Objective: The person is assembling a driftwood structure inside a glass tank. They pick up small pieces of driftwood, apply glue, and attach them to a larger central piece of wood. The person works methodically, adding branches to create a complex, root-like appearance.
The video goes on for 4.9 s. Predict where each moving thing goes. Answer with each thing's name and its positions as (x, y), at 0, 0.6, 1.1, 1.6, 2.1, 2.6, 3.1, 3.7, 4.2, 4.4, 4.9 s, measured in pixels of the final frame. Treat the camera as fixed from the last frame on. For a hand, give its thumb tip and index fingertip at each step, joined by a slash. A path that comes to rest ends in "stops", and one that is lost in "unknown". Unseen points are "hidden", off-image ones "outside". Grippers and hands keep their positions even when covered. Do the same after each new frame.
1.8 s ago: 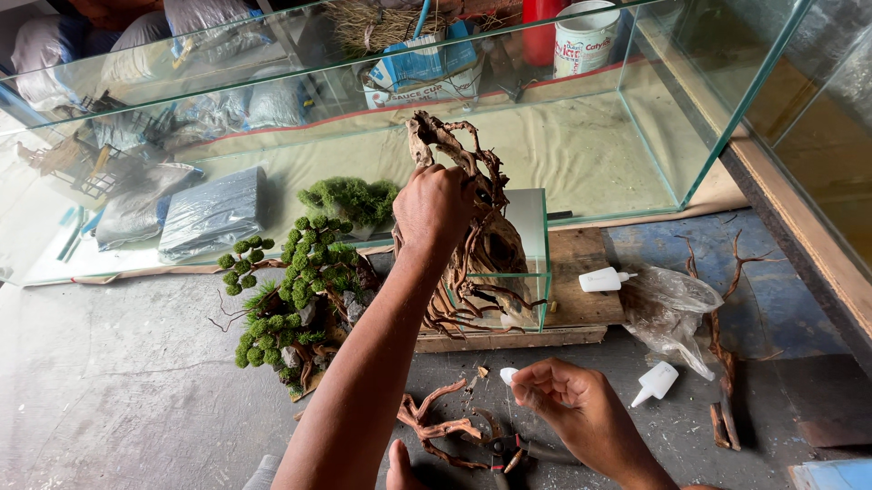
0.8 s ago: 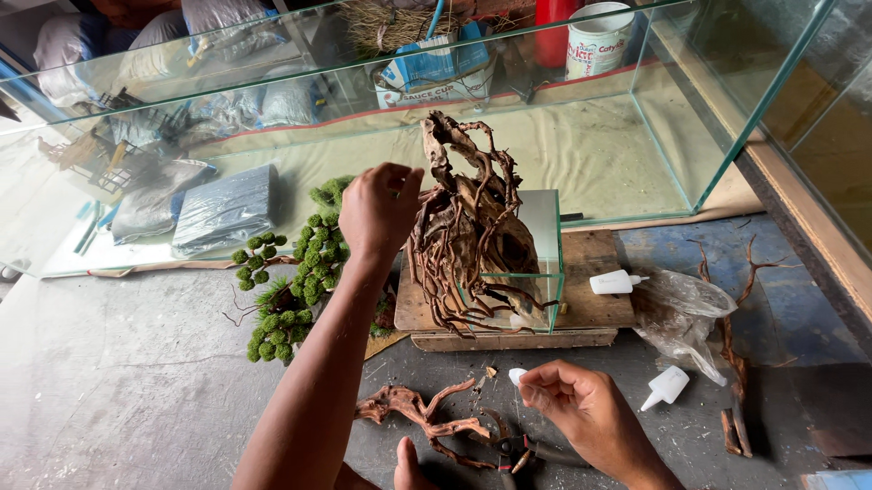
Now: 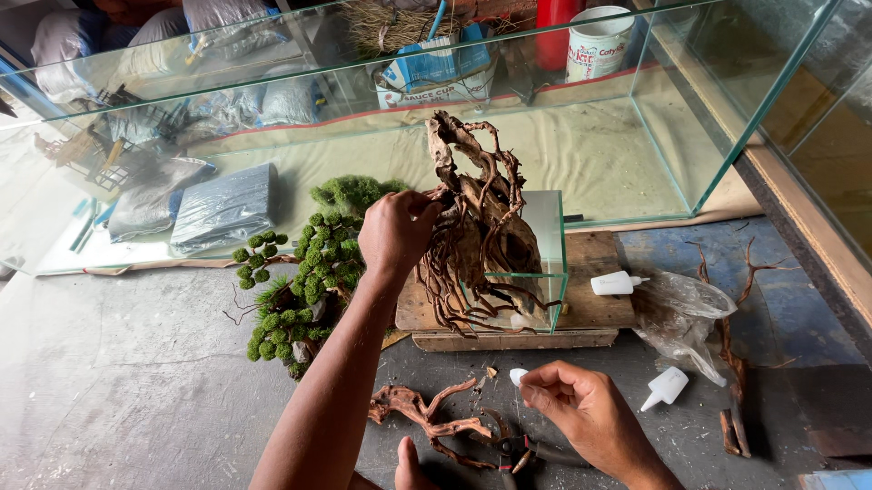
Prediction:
left hand: (437, 205)/(430, 205) (484, 201)/(473, 200) (488, 201)/(474, 199) (383, 261)/(373, 250) (400, 385)/(395, 382) (405, 408)/(399, 401) (414, 413)/(409, 410) (411, 416)/(405, 413) (408, 420)/(411, 422) (410, 419)/(406, 423) (412, 421)/(403, 426)
right hand: (523, 395)/(518, 391) (525, 394)/(520, 391) (525, 393)/(521, 392) (597, 338)/(595, 330) (504, 476)/(522, 435) (542, 483)/(546, 419) (539, 465)/(534, 437) outside/(526, 475) outside outside outside

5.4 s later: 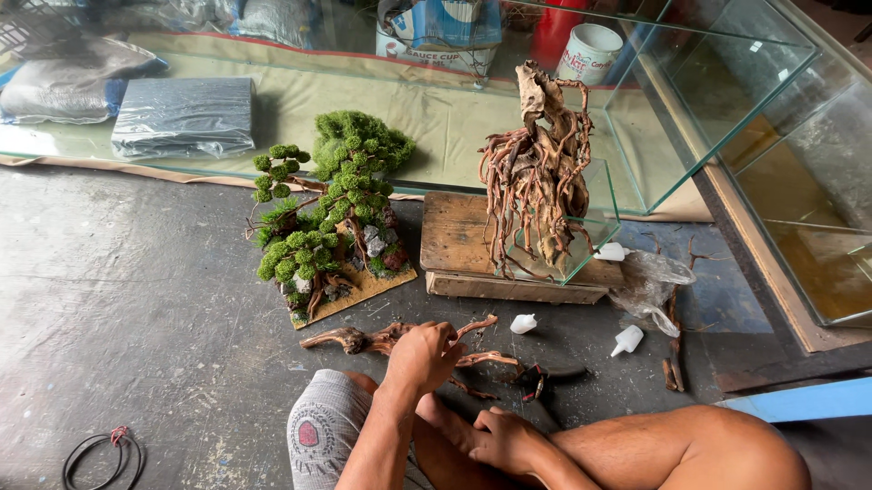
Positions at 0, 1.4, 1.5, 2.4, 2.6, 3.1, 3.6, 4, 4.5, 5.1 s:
short thick driftwood stick: hidden hidden hidden hidden hidden (514, 131) (514, 134) (517, 119) (540, 125) (604, 112)
left hand: (461, 346)/(449, 344) (471, 355)/(458, 342) (471, 355)/(458, 341) (470, 341)/(456, 345) (482, 251)/(474, 245) (527, 156)/(509, 152) (520, 156)/(506, 155) (512, 135)/(505, 139) (543, 139)/(537, 143) (469, 178)/(469, 167)
right hand: (474, 456)/(480, 436) (501, 405)/(499, 391) (536, 354)/(529, 340) (565, 127)/(578, 129) (565, 129)/(578, 130) (579, 129)/(590, 122) (594, 125)/(606, 118) (593, 122)/(607, 114) (547, 134)/(546, 131) (601, 114)/(609, 117)

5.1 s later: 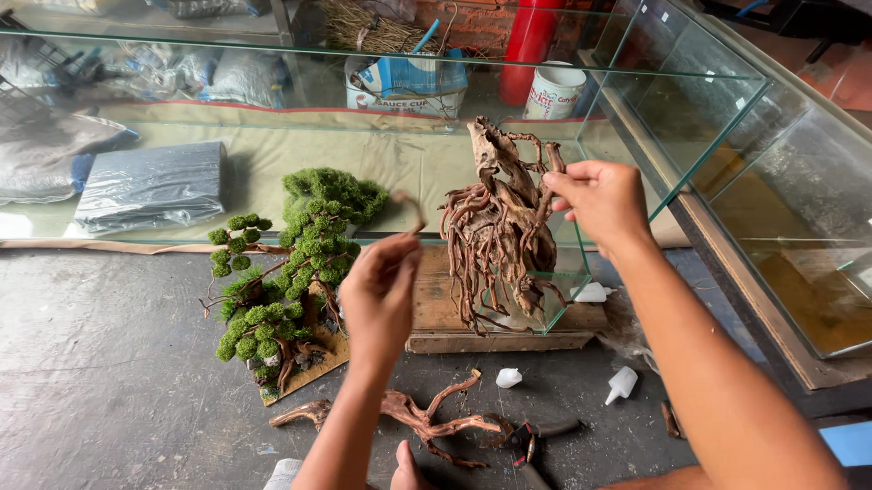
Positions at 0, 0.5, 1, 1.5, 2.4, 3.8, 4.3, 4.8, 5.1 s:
short thick driftwood stick: (552, 174) (526, 188) (522, 187) (518, 189) (519, 190) (587, 282) (576, 291) (580, 258) (581, 260)
thin curved driftwood twig: (416, 222) (375, 305) (376, 306) (375, 307) (374, 308) (370, 337) stops
left hand: (414, 257)/(414, 244) (380, 324)/(379, 318) (381, 326)/(380, 321) (381, 326)/(380, 321) (381, 327)/(380, 323) (372, 339)/(377, 334) stops
right hand: (547, 178)/(559, 177) (519, 185)/(530, 189) (516, 183)/(525, 188) (510, 187)/(522, 188) (512, 193)/(523, 189) (566, 282)/(573, 284) (557, 287)/(569, 291) (573, 269)/(574, 251) (580, 236)/(574, 240)

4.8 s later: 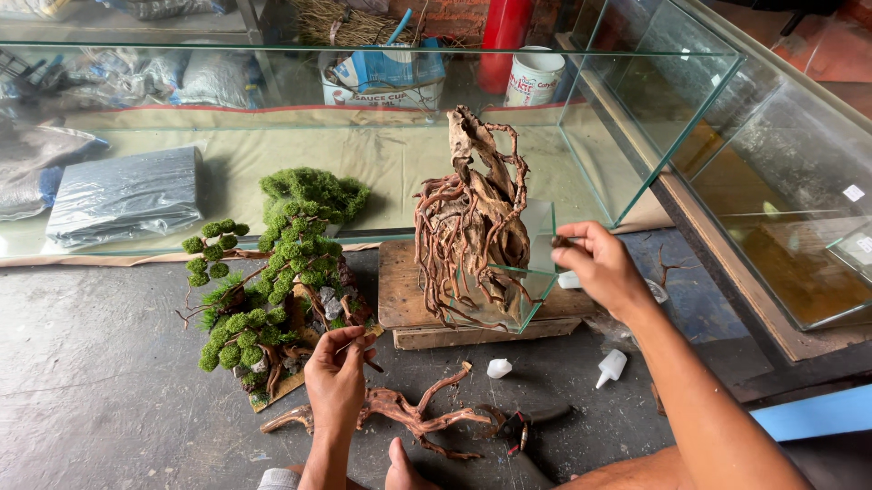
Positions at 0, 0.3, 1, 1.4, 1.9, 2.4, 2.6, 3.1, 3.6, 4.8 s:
short thick driftwood stick: (561, 244) (563, 246) (520, 233) (514, 237) (514, 239) (514, 239) (513, 239) (511, 240) (514, 243) (509, 247)
right hand: (555, 255)/(556, 237) (561, 221)/(555, 226) (527, 222)/(538, 217) (518, 226)/(531, 221) (521, 231)/(530, 227) (519, 231)/(528, 228) (519, 231)/(528, 229) (513, 231)/(524, 231) (517, 227)/(533, 229) (504, 239)/(518, 234)

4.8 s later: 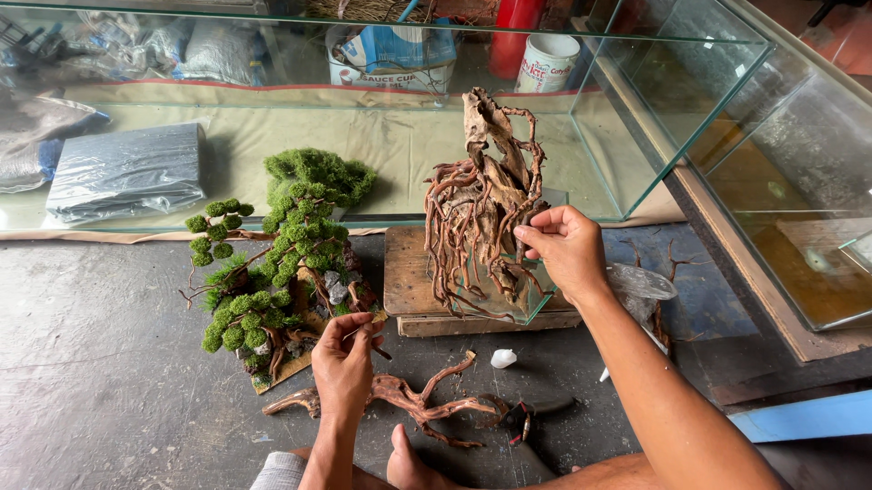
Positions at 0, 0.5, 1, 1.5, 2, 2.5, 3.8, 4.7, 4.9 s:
short thick driftwood stick: (522, 237) (526, 240) (527, 206) (528, 187) (528, 213) (524, 218) (556, 197) (589, 198) (595, 232)
right hand: (517, 228)/(532, 224) (520, 231)/(530, 225) (521, 198)/(535, 188) (524, 172)/(539, 156) (506, 255)/(502, 247) (502, 256)/(492, 253) (497, 241)/(540, 225) (528, 233)/(561, 204) (543, 248)/(568, 242)

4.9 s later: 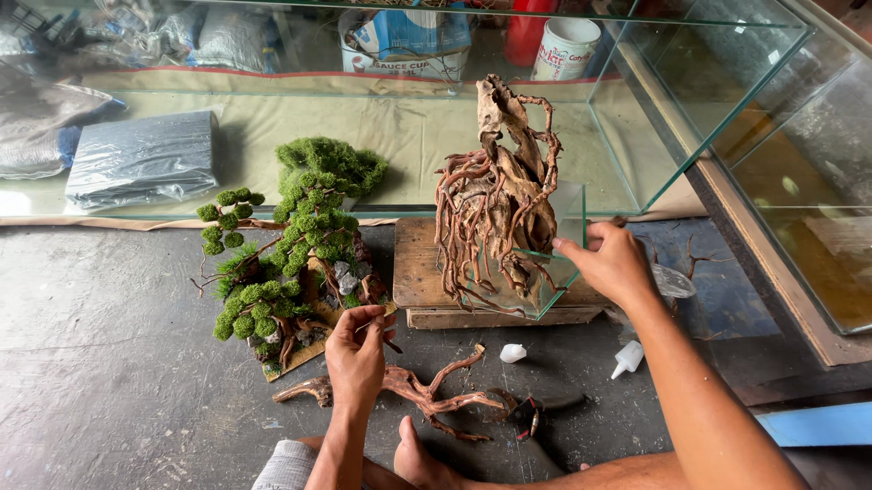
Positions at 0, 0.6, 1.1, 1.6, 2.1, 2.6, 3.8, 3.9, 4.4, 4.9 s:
short thick driftwood stick: (612, 226) (612, 200) (603, 186) (620, 199) (595, 177) (611, 160) (574, 215) (531, 263) (444, 332) (394, 337)
thin curved driftwood twig: (377, 323) (376, 324) (376, 324) (380, 327) (379, 324) (378, 324) (379, 312) (391, 312) (443, 304) (388, 317)
left hand: (378, 317)/(383, 313) (379, 317)/(384, 313) (377, 318)/(382, 315) (379, 320)/(385, 316) (380, 320)/(387, 314) (378, 320)/(385, 315) (384, 322)/(397, 317) (397, 326)/(409, 312) (444, 338)/(456, 332) (395, 343)/(403, 340)
right hand: (556, 242)/(583, 236) (586, 225)/(597, 207) (573, 207)/(581, 192) (586, 218)/(584, 228) (564, 196)/(568, 199) (559, 181)/(578, 184) (562, 246)/(591, 224) (526, 301)/(547, 272) (514, 303)/(513, 301) (616, 220)/(623, 222)

